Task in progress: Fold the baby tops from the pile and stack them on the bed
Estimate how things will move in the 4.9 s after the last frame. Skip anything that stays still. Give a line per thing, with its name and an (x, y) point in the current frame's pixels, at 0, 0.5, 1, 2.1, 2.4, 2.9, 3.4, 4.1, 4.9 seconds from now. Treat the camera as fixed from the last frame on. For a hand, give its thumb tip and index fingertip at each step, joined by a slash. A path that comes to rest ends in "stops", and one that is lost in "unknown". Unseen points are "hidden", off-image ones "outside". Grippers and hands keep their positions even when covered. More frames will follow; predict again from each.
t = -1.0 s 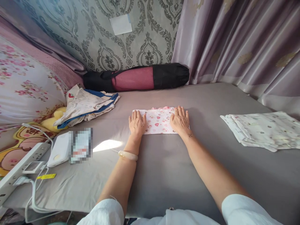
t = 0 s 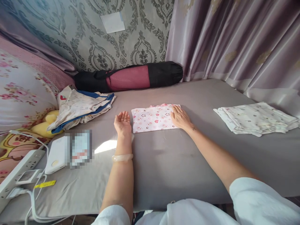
left hand: (117, 116)/(122, 114) (119, 117)/(122, 115) (120, 117)/(121, 115) (120, 116)/(122, 115) (120, 116)/(122, 115) (119, 116)/(120, 114) (118, 116)/(119, 115) (119, 113)/(121, 112) (145, 119)/(146, 114)
right hand: (172, 113)/(172, 107) (167, 112)/(168, 106) (160, 113)/(160, 107) (147, 116)/(148, 109) (141, 116)/(143, 109) (137, 116)/(138, 109) (133, 116)/(133, 111) (138, 117)/(137, 111) (150, 115)/(150, 109)

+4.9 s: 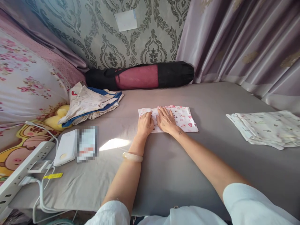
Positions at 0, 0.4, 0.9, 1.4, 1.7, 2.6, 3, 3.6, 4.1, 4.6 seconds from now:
white baby top with pink print and pink collar: (167, 119) (167, 119) (167, 119) (167, 119) (167, 119) (167, 119) (167, 119) (167, 119) (167, 118) (167, 104)
left hand: (152, 120)/(153, 115) (158, 120)/(157, 118) (163, 123)/(160, 117) (162, 123)/(157, 115) (162, 123)/(157, 115) (152, 111)/(153, 112) (152, 113)/(151, 110) (152, 113)/(152, 111) (149, 111)/(149, 108) (148, 98)/(146, 98)
right hand: (157, 117)/(157, 110) (158, 118)/(158, 111) (167, 117)/(167, 110) (174, 116)/(175, 110) (174, 116)/(175, 110) (184, 111)/(182, 114) (183, 111)/(181, 107) (183, 111)/(183, 109) (188, 107)/(187, 105) (196, 96)/(194, 93)

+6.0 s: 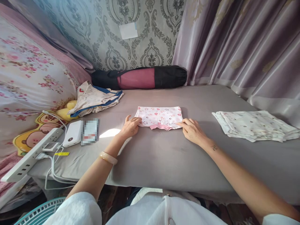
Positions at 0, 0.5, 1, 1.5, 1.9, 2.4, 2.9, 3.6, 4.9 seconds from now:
left hand: (134, 127)/(142, 124) (153, 115)/(154, 114) (159, 114)/(159, 110) (156, 112)/(154, 109) (150, 111)/(148, 108) (152, 116)/(150, 111) (159, 125)/(161, 119) (147, 120)/(145, 115) (135, 117)/(134, 116)
right hand: (185, 127)/(176, 124) (169, 116)/(167, 116) (161, 116)/(160, 110) (165, 113)/(166, 109) (169, 112)/(172, 109) (171, 116)/(174, 110) (173, 122)/(177, 115) (169, 113)/(172, 108) (149, 114)/(153, 109)

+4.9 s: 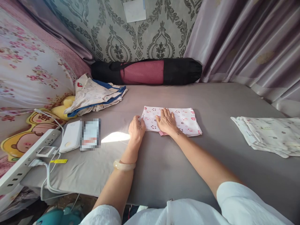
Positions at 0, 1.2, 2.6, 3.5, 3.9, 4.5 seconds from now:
left hand: (141, 119)/(140, 118) (134, 119)/(135, 115) (138, 118)/(140, 113) (159, 124)/(159, 117) (164, 129)/(161, 119) (164, 129)/(161, 119)
right hand: (157, 116)/(162, 110) (145, 115)/(148, 109) (146, 116)/(147, 109) (164, 116)/(164, 109) (165, 116)/(165, 110) (170, 118)/(171, 111)

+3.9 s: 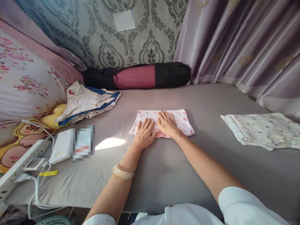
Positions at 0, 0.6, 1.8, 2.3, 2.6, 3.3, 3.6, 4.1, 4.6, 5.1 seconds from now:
left hand: (158, 131)/(155, 122) (158, 131)/(155, 122) (158, 131)/(155, 122) (158, 131)/(155, 122) (158, 131)/(154, 122) (158, 132)/(154, 122) (158, 132)/(154, 122) (156, 129)/(152, 121) (150, 126)/(146, 120) (147, 124)/(141, 119)
right hand: (159, 119)/(158, 113) (164, 120)/(164, 113) (176, 116)/(179, 111) (175, 122)/(179, 115) (175, 123)/(178, 115) (166, 122)/(167, 117) (161, 120)/(162, 113) (169, 118)/(170, 113) (174, 118)/(175, 112) (177, 119)/(179, 113)

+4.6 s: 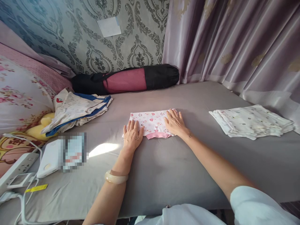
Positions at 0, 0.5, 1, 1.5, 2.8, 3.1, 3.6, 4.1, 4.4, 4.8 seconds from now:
white baby top with pink print and pink collar: (154, 123) (154, 123) (155, 123) (155, 123) (192, 117) (209, 114) (240, 111) (268, 110) (260, 113) (251, 116)
left hand: (142, 127)/(138, 122) (139, 126)/(133, 122) (129, 124)/(129, 127) (133, 123)/(131, 127) (173, 113)/(169, 114) (189, 111)/(185, 113) (218, 112)/(213, 114) (237, 115)/(231, 117) (237, 119)/(229, 121) (235, 121)/(219, 117)
right hand: (165, 118)/(167, 112) (168, 118)/(170, 112) (179, 116)/(178, 119) (174, 119)/(175, 119) (213, 111)/(215, 113) (235, 106)/(234, 108) (263, 105)/(269, 104) unknown

